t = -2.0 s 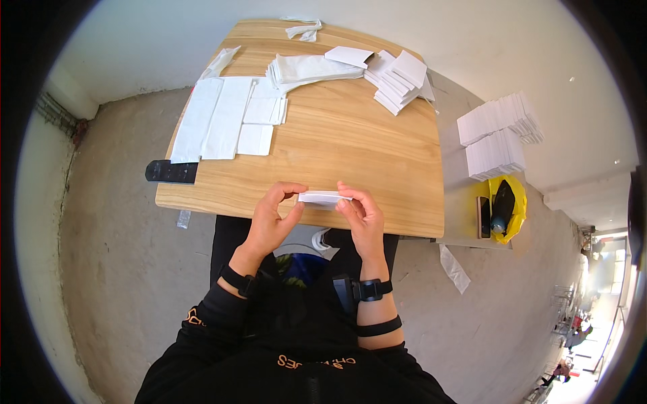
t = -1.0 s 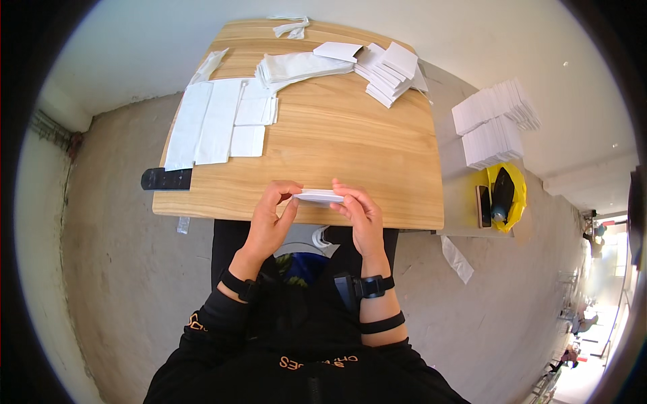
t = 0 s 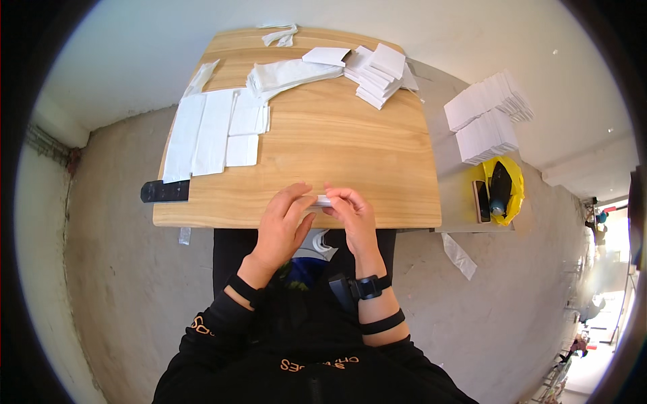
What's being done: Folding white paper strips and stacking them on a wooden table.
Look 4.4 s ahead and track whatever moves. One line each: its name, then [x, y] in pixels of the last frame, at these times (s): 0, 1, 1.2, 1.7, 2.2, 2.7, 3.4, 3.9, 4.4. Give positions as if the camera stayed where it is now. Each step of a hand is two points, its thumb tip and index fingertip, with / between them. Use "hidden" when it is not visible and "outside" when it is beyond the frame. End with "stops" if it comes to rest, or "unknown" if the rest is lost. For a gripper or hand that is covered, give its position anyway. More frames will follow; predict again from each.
small flat white paper packet: [318, 201] [317, 198] [313, 196] [305, 199] [314, 202] [447, 160] [508, 127] stops
left hand: [304, 210]/[310, 195] [303, 208]/[314, 195] [303, 212]/[322, 193] [301, 221]/[304, 185] [303, 229]/[303, 183] [262, 229]/[258, 210] [267, 227]/[266, 214] [268, 228]/[267, 213] [268, 235]/[267, 218]
right hand: [334, 198]/[328, 192] [330, 199]/[324, 190] [330, 197]/[321, 187] [321, 194]/[311, 187] [312, 208]/[312, 193] [455, 181]/[448, 184] [511, 140]/[515, 147] [508, 145]/[506, 147] [505, 155]/[504, 157]

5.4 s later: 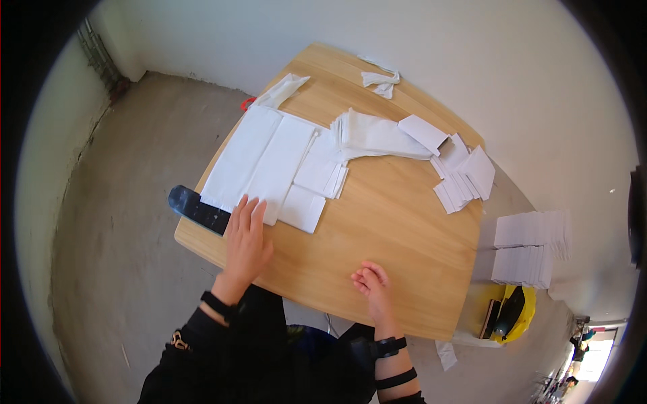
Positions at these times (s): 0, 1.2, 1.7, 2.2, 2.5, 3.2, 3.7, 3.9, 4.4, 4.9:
stack of white paper strips: [280, 167] [283, 160] [284, 162] [284, 156] [304, 202] [341, 292] [405, 249] stops
left hand: [264, 237]/[264, 204] [257, 196]/[255, 182] [274, 212]/[267, 194] [257, 197]/[256, 188] [287, 242]/[300, 229] [279, 321]/[294, 318] [347, 240]/[364, 237] [347, 247]/[363, 231] [351, 271]/[363, 236] [351, 249]/[357, 236]
right hand: [364, 269]/[362, 263] [366, 267]/[362, 262] [365, 268]/[362, 262] [364, 268]/[360, 262] [361, 269]/[352, 265] [379, 272]/[378, 263] [439, 267]/[439, 260] [435, 262]/[443, 257] [437, 265]/[441, 265] [443, 265]/[446, 266]

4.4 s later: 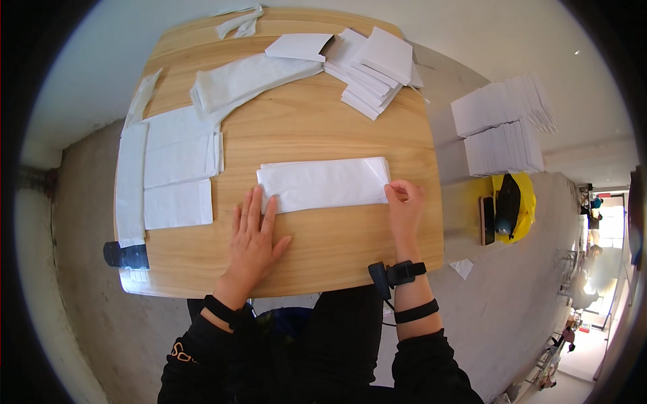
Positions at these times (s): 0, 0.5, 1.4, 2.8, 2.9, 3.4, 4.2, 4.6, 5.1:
single white paper strip: hidden [325, 182] [323, 185] [295, 247] [294, 252] [295, 255] [294, 255] [292, 253] [282, 253]
left hand: [283, 238]/[273, 196] [268, 216]/[264, 200] [261, 201]/[256, 201] [237, 260]/[227, 266] [237, 262]/[226, 268] [235, 266]/[225, 271] [234, 265]/[224, 271] [227, 268]/[215, 255] [326, 271]/[320, 251]
right hand: [387, 187]/[392, 185] [391, 186]/[397, 185] [381, 196]/[384, 190] [355, 251]/[353, 242] [349, 253]/[347, 244] [354, 252]/[354, 246] [355, 249]/[351, 246] [350, 243]/[353, 236] [346, 241]/[335, 237]

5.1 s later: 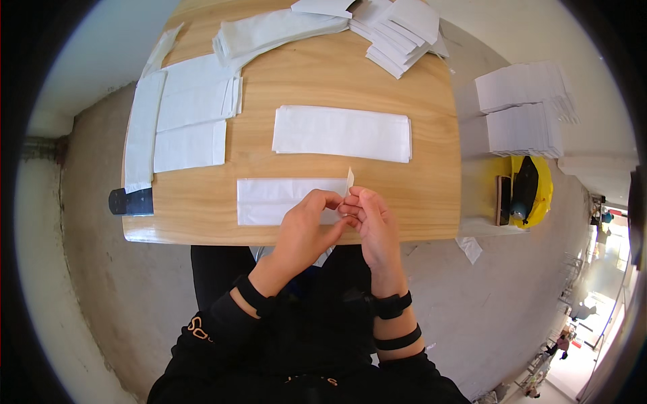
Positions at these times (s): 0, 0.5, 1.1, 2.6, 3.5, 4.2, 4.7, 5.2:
single white paper strip: [295, 200] [291, 199] [289, 198] [311, 199] [313, 200] [316, 203] [324, 200] [313, 202]
translucent backing sheet: hidden hidden hidden [328, 201] [286, 185] [174, 202] [128, 197] [182, 196]
left hand: [340, 223]/[336, 200] [327, 210]/[323, 196] [326, 210]/[321, 199] [311, 209]/[310, 206] [272, 207]/[276, 198] [107, 215]/[116, 192] [89, 227]/[95, 192] [187, 234]/[165, 194]
right hand: [364, 193]/[352, 189] [347, 204]/[346, 190] [338, 214]/[342, 208] [362, 197]/[373, 185] [305, 221]/[301, 199] [333, 207]/[342, 186] [325, 210]/[337, 183] [295, 218]/[298, 199]

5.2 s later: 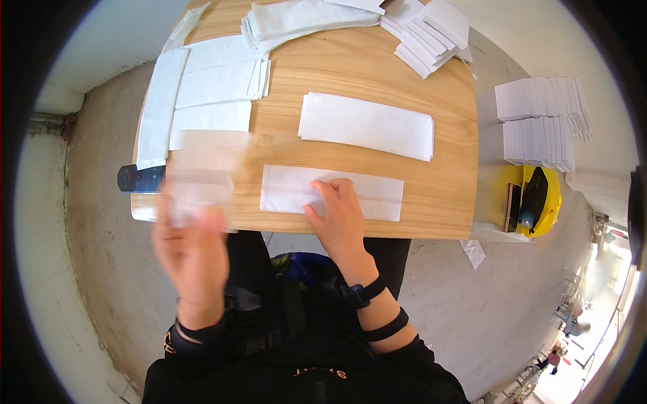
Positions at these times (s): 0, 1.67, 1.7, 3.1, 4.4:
single white paper strip: [332, 192] [350, 198] stops
right hand: [312, 207]/[317, 188] [433, 204]/[447, 189] [433, 203]/[447, 189] [344, 208]/[347, 183] [411, 218]/[422, 201]

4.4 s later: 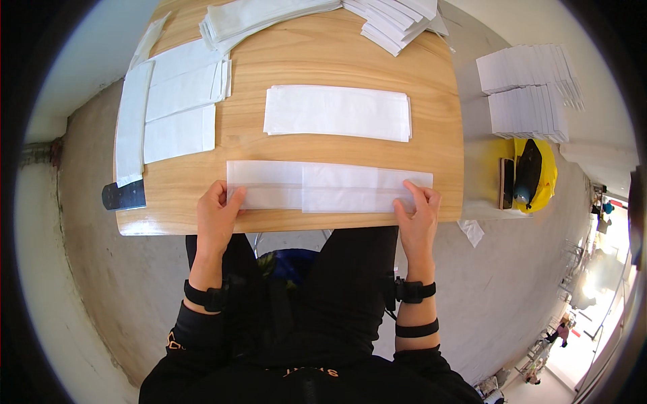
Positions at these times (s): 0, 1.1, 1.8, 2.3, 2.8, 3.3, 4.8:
single white paper strip: [330, 187] [327, 188] [329, 190] [329, 189] [330, 188] [328, 189] [363, 190]
left hand: [241, 188]/[241, 190] [241, 188]/[241, 192] [239, 191]/[238, 194] [237, 190]/[239, 192] [238, 190]/[239, 192] [237, 189]/[238, 191] [335, 212]/[333, 198]
right hand: [397, 203]/[407, 184] [329, 199]/[330, 175] [335, 200]/[335, 175] [387, 204]/[396, 182] [389, 203]/[400, 182] [334, 201]/[337, 175] [360, 193]/[375, 173]

